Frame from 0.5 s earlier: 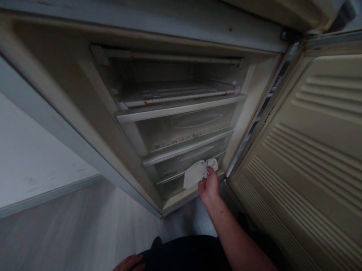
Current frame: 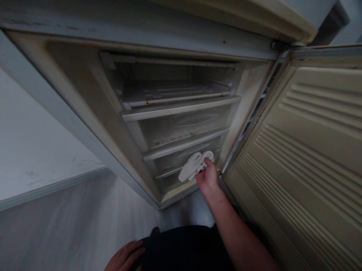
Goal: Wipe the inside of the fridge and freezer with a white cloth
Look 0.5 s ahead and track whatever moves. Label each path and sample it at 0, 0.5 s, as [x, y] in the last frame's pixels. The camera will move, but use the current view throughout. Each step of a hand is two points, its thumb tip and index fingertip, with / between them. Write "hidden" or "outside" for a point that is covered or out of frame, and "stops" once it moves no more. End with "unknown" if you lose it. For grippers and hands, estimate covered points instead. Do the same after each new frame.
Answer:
white cloth: [193, 166] [197, 176]
clear plastic freezer drawer: [186, 153] [191, 165]
right hand: [201, 156]/[201, 157] [211, 158]/[210, 155]

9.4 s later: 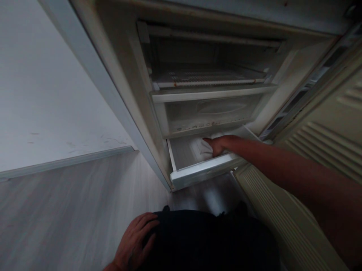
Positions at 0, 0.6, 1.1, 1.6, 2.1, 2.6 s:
white cloth: [203, 149] [209, 148] [215, 148] [218, 157] [221, 162] [230, 180]
clear plastic freezer drawer: [215, 166] [215, 166] [206, 140] stops
clear plastic freezer drawer: hidden hidden [199, 165] [201, 164] [205, 167] [210, 181]

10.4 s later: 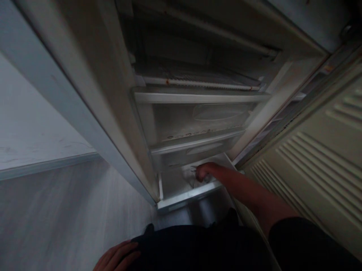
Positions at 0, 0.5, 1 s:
white cloth: hidden [232, 171] [215, 187]
clear plastic freezer drawer: [194, 194] [194, 194] [198, 182]

